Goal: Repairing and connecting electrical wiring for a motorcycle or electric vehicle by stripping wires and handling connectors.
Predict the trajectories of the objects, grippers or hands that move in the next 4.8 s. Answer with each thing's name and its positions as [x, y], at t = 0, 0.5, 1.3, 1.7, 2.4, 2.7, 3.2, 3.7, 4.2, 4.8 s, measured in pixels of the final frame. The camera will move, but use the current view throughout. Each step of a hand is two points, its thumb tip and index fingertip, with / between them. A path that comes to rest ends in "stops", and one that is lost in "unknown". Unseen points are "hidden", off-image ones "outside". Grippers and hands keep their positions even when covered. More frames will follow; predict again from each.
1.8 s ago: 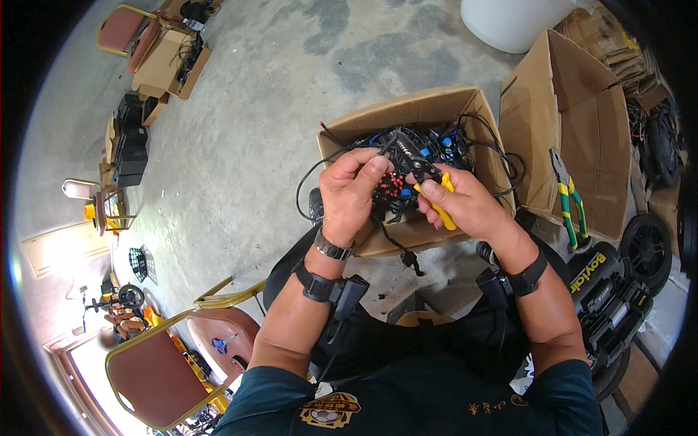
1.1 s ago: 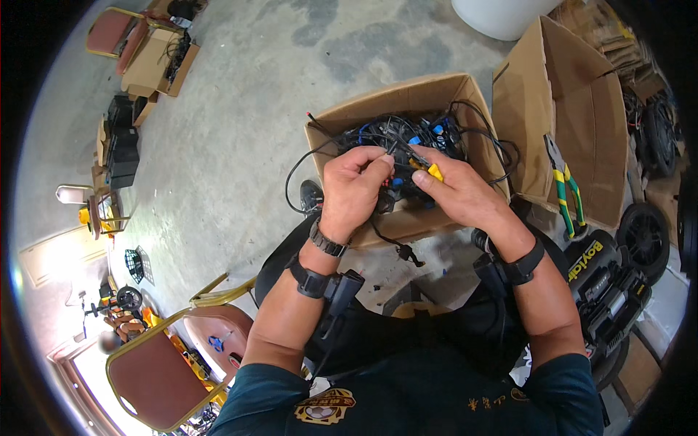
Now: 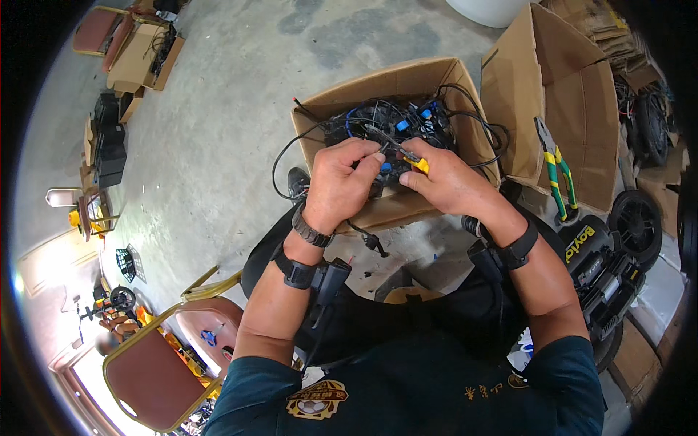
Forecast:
black cable with connector: [351, 225] [348, 224] [359, 232] [355, 228] [366, 232] [367, 233] [361, 225] [382, 197] [386, 205] [384, 204]
left hand: [379, 158]/[381, 153] [373, 157]/[381, 163] [387, 160]/[386, 161] [391, 162]/[385, 152] [392, 146]/[383, 136] [395, 138]/[382, 125] [384, 140]/[381, 133] [371, 138]/[378, 134] [370, 154]/[374, 152] [368, 150]/[375, 147]
right hand: [405, 177]/[405, 153] [398, 170]/[398, 152] [408, 172]/[403, 153] [404, 174]/[407, 159] [415, 177]/[419, 168] [410, 173]/[409, 170] [401, 174]/[398, 161] [407, 163]/[398, 121] [421, 149]/[400, 111] [424, 155]/[400, 124]

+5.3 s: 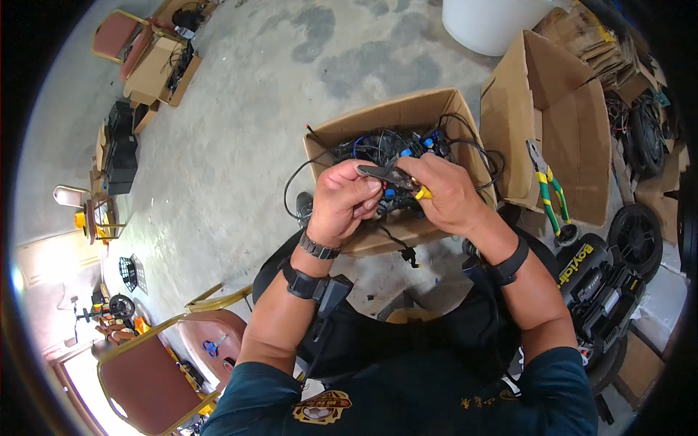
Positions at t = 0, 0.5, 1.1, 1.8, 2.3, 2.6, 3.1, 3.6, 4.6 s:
yellow-handled wire stripper: [404, 181] [444, 246] [433, 306] [431, 317] [440, 290] [467, 237] [470, 212] [464, 214] [464, 214]
black cable with connector: [384, 229] [371, 276] [367, 304] [361, 329] [357, 322] [360, 311] [377, 292] [403, 301] [375, 331]
left hand: [375, 182]/[379, 176] [380, 256]/[384, 247] [372, 292]/[381, 267] [361, 297]/[371, 279] [360, 303]/[364, 281] [364, 295]/[370, 275] [373, 299]/[378, 280] [397, 314]/[397, 274] [368, 341]/[373, 332]
right hand: [423, 186]/[402, 165] [452, 250]/[432, 233] [429, 325]/[421, 305] [428, 330]/[421, 316] [440, 311]/[434, 290] [464, 252]/[461, 236] [460, 225]/[462, 214] [429, 293]/[425, 277] [507, 326]/[504, 322]

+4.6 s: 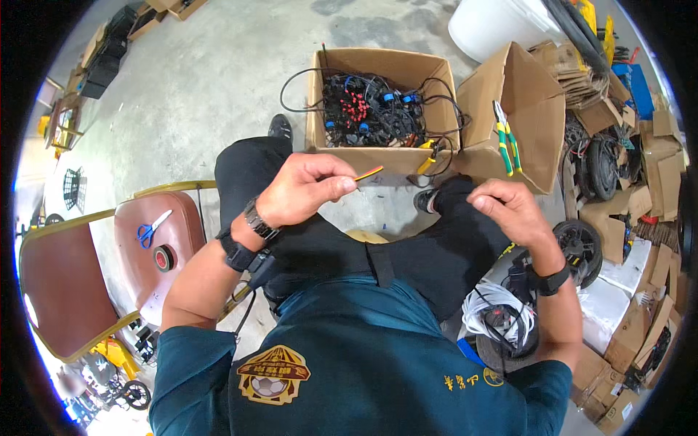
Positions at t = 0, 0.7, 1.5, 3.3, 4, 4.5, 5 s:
black cable with connector: [360, 178] [382, 164] [369, 178] [379, 89] [376, 88] [370, 93] [371, 95]
left hand: [352, 185]/[356, 183] [376, 173]/[390, 161] [387, 148]/[393, 148] [396, 65]/[402, 71] [391, 61]/[395, 67] [396, 62]/[399, 66] [397, 70]/[401, 69]
right hand: [478, 202]/[474, 203] [415, 177]/[405, 169] [407, 138]/[401, 136] [411, 53]/[406, 43] [412, 57]/[408, 44] [418, 51]/[411, 46] [413, 57]/[406, 51]

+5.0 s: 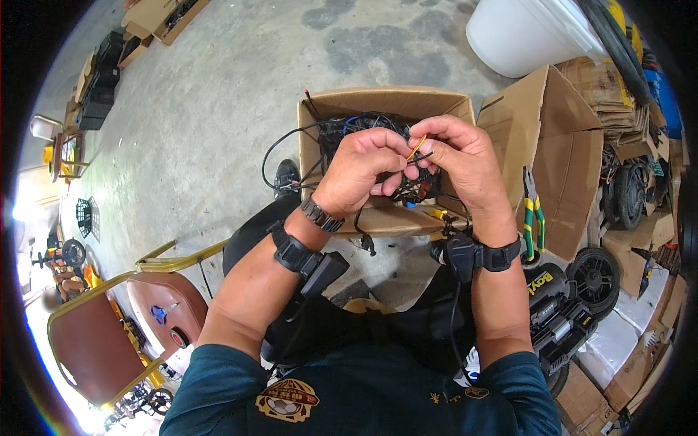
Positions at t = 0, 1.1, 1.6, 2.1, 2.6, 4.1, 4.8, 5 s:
black cable with connector: [365, 203] [367, 204] [375, 201] [375, 201] [371, 196] [358, 222] [346, 217] [343, 217]
left hand: [402, 158]/[408, 154] [400, 142]/[400, 141] [407, 143]/[408, 137] [400, 139]/[403, 136] [390, 131]/[394, 129] [399, 166]/[406, 162] [369, 157]/[374, 157] [368, 166]/[373, 167]
right hand: [424, 141]/[414, 130] [427, 137]/[426, 145] [429, 127]/[427, 138] [427, 134]/[427, 145] [424, 132]/[418, 137] [414, 182]/[416, 173] [476, 215]/[477, 210] [451, 247]/[457, 239]

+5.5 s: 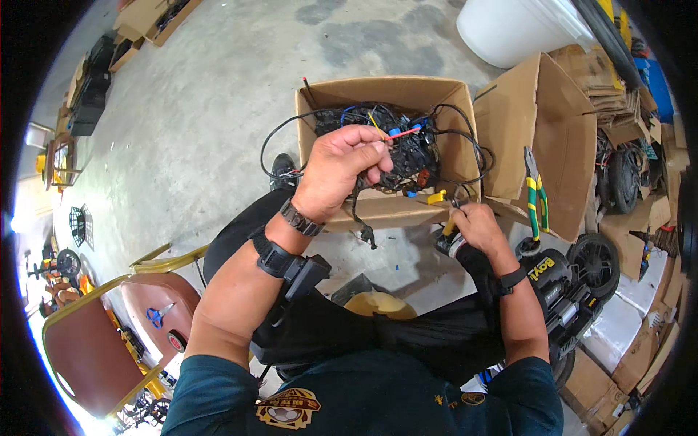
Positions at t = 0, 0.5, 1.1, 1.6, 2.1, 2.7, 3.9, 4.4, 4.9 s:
yellow-handled wire stripper: [452, 204] [439, 159] [435, 117] [435, 121] [421, 124] [425, 114] [404, 113] [413, 117] [418, 126]
black cable with connector: [356, 198] [387, 198] [399, 186] [380, 167] [374, 158] [379, 168] [372, 173] [358, 155] [371, 173]
left hand: [379, 145]/[386, 143] [407, 144]/[407, 132] [408, 124]/[416, 116] [375, 102]/[377, 93] [362, 93]/[369, 96] [369, 97]/[375, 101] [341, 91]/[352, 95] [357, 95]/[358, 108] [367, 99]/[371, 100]
right hand: [453, 211]/[461, 221] [442, 166]/[431, 172] [412, 164]/[410, 167] [423, 158]/[410, 149] [418, 151]/[420, 114] [444, 134]/[439, 92] [420, 135]/[425, 106] [425, 135]/[422, 115] [419, 149]/[420, 128]

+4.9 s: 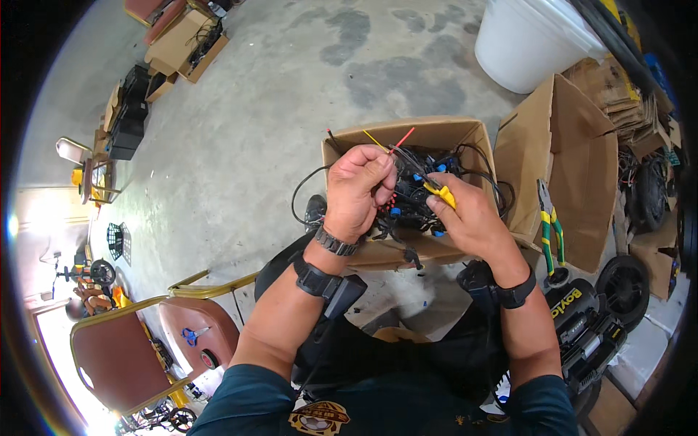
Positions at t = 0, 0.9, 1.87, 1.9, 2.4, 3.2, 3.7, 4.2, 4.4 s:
yellow-handled wire stripper: [429, 183] [423, 184] [421, 190] [420, 190] [425, 208] [436, 214] [437, 227] [426, 211] [427, 210]
black cable with connector: [388, 227] [390, 228] [399, 220] [398, 220] [401, 225] [409, 227] [409, 233] [403, 238] [395, 239]
left hand: [383, 157]/[387, 157] [396, 164]/[394, 167] [401, 178]/[394, 164] [403, 179]/[396, 163] [412, 191]/[406, 178] [421, 204]/[415, 181] [407, 186]/[406, 180] [390, 175]/[401, 191] [395, 183]/[404, 199]
right hand: [434, 200]/[436, 179] [429, 209]/[426, 181] [434, 210]/[433, 172] [435, 209]/[433, 171] [415, 227]/[422, 188] [415, 221]/[410, 196] [429, 198]/[415, 198] [421, 213]/[431, 199] [426, 220]/[443, 205]

